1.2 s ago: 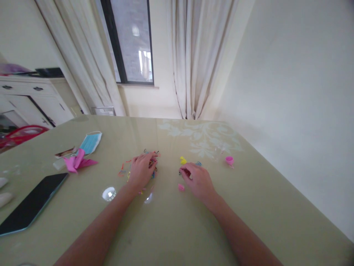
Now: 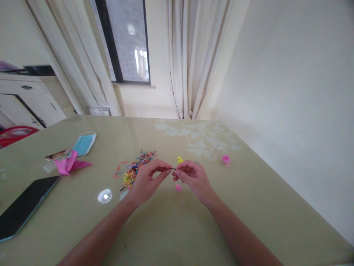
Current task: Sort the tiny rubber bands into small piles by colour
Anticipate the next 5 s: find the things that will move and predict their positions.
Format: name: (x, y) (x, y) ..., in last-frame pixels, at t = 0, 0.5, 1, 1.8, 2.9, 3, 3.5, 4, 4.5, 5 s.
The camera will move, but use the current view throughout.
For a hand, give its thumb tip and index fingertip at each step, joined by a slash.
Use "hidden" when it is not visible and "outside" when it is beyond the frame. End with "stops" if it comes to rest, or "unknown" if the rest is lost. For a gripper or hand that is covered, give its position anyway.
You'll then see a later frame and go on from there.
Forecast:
black rubber band: (174, 169) (174, 172) (174, 171) (181, 167) hidden hidden hidden hidden hidden hidden
black rubber band: hidden hidden hidden hidden (174, 170) (174, 170) (182, 165) (180, 167) hidden hidden
left hand: (170, 170)/(171, 170) (172, 173)/(173, 172) (172, 172)/(169, 172) (153, 169)/(154, 171) (172, 172)/(173, 169) (172, 172)/(173, 169) (151, 169)/(152, 169) (152, 164)/(153, 166) stops
right hand: (174, 171)/(176, 171) (174, 172)/(177, 172) (174, 173)/(173, 170) (183, 166)/(180, 168) (176, 170)/(175, 170) (176, 170)/(175, 171) (184, 165)/(184, 167) (184, 169)/(182, 170) (184, 166)/(182, 167) (182, 165)/(181, 167)

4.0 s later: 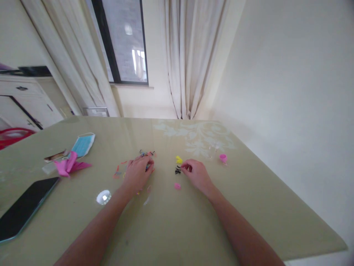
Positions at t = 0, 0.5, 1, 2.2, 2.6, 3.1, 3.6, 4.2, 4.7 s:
pink rubber band: hidden hidden hidden (165, 164) (166, 165) (171, 170) (176, 167) (175, 170) (178, 183)
left hand: (151, 165)/(152, 166) (153, 163)/(154, 164) (152, 164)/(155, 165) (163, 165)/(165, 167) (165, 166)/(166, 163) (171, 170)/(169, 167) (165, 165)/(165, 160) (153, 167)/(154, 168) (159, 163)/(160, 165)
right hand: (183, 169)/(181, 170) (183, 166)/(181, 167) (181, 165)/(180, 167) (182, 166)/(179, 167) (179, 168)/(177, 165) (172, 171)/(172, 172) (177, 168)/(176, 169) (178, 172)/(176, 172) (178, 182)/(178, 186)

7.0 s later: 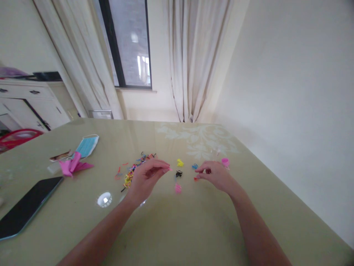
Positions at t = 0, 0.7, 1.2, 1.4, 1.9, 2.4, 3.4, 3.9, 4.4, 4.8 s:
pink rubber band: (169, 168) (180, 172) (181, 171) (181, 171) (180, 173) (182, 172) (179, 183) hidden hidden hidden
blue rubber band: hidden hidden hidden hidden hidden (171, 170) (169, 168) (174, 170) (177, 173) (180, 171)
left hand: (168, 169)/(168, 168) (165, 167)/(167, 165) (169, 182)/(177, 180) (170, 180)/(173, 180) (167, 176)/(168, 179) (168, 172)/(171, 172) (166, 169)/(168, 170) (170, 170)/(171, 170) (175, 176)/(176, 175) (165, 169)/(167, 168)
right hand: (195, 175)/(194, 174) (183, 173)/(180, 173) (183, 171)/(180, 171) (183, 173)/(182, 172) (183, 175)/(183, 173) (184, 173)/(183, 171) (181, 181)/(179, 183) (180, 181)/(178, 178) (179, 174)/(179, 177) (183, 170)/(183, 175)

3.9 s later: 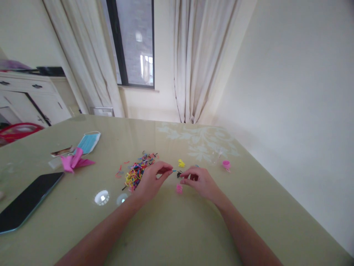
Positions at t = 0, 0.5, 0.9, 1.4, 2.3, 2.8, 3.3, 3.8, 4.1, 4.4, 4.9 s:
blue rubber band: (175, 171) (178, 174) (182, 172) (186, 169) (187, 167) (192, 166) (191, 167) (195, 166) (194, 167) hidden hidden
yellow rubber band: hidden hidden hidden hidden hidden hidden (165, 163) (168, 164) (169, 163) (172, 167) (176, 174)
left hand: (171, 171)/(172, 171) (176, 177)/(177, 176) (166, 169)/(167, 168) (153, 169)/(154, 170) (153, 165)/(155, 166) (155, 165)/(159, 163) (162, 166)/(164, 165) (165, 166)/(167, 164) (165, 166)/(168, 164) (170, 169)/(170, 167) (174, 174)/(176, 173)
right hand: (180, 181)/(178, 178) (180, 174)/(179, 177) (185, 170)/(184, 176) (191, 166)/(189, 171) (190, 168)/(188, 168) (194, 167)/(192, 166) (194, 168)/(193, 167) (198, 164)/(197, 166) (198, 165)/(196, 167) (185, 167)/(184, 166) (178, 176)/(175, 175)

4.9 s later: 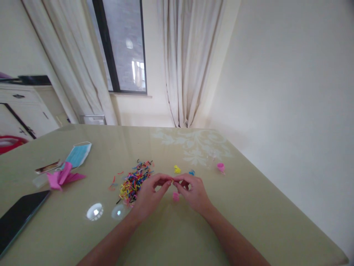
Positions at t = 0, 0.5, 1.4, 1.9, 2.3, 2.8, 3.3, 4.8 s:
yellow rubber band: (172, 181) (182, 165) (178, 167) (176, 167) hidden hidden hidden hidden
left hand: (170, 181)/(173, 180) (152, 176)/(154, 176) (152, 173)/(156, 174) (165, 176)/(163, 171) (166, 178)/(168, 176) (165, 182)/(170, 175) (167, 182)/(171, 177) (168, 177)/(169, 179)
right hand: (175, 182)/(171, 182) (185, 165)/(184, 166) (182, 167)/(179, 167) (180, 167)/(176, 168) (169, 172)/(170, 178) (167, 177)/(170, 176) stops

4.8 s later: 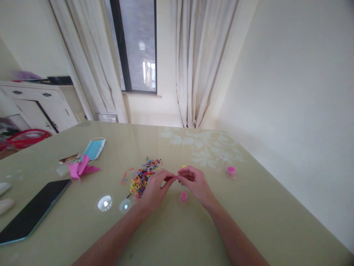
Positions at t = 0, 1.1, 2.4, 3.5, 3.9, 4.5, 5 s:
pink rubber band: (178, 177) (178, 174) (182, 186) (183, 190) (183, 193) hidden hidden
black rubber band: hidden hidden hidden (168, 169) (173, 170) (179, 177) (185, 172)
left hand: (176, 177)/(177, 179) (169, 172)/(171, 173) (161, 174)/(162, 175) (166, 169)/(168, 169) (170, 172)/(170, 170) (174, 177)/(174, 174) (163, 176)/(165, 178)
right hand: (176, 178)/(179, 174) (179, 174)/(181, 172) (187, 187)/(182, 188) (186, 189)/(184, 189) (185, 194)/(183, 195) (181, 176)/(180, 177) (186, 173)/(186, 174)

